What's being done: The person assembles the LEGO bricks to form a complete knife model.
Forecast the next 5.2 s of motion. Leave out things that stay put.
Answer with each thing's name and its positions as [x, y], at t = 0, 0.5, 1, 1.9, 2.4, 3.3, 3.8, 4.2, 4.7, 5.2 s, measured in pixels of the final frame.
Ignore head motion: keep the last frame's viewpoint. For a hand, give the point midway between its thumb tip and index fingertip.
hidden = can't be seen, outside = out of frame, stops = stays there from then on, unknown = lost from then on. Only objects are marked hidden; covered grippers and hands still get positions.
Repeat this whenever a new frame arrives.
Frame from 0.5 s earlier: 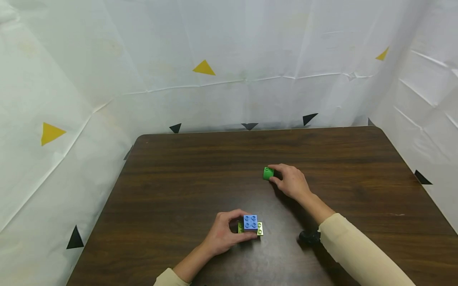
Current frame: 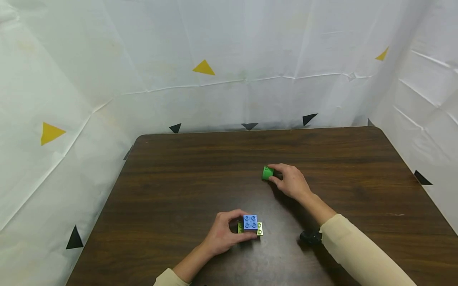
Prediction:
green curved LEGO brick: [267, 173] [263, 172] [256, 177] [249, 204] [249, 218] [250, 221] [250, 222] [251, 220] [250, 223] [251, 218]
right hand: [268, 171] [265, 170] [258, 176] [251, 201] [250, 213] stops

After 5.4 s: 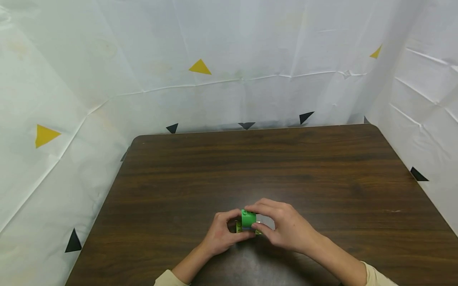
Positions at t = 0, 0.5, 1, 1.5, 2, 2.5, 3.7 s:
green curved LEGO brick: [248, 218] [249, 220] [248, 220] [248, 220] [248, 220] [248, 219] [248, 184]
multicolored LEGO stack with lime crossguard: [248, 230] [248, 230] [247, 229] [248, 230] [248, 229] [248, 229] [249, 210]
left hand: [254, 223] [254, 223] [254, 223] [254, 223] [254, 223] [254, 222] [246, 208]
right hand: [250, 216] [250, 217] [250, 217] [251, 216] [251, 215] [250, 214] [252, 179]

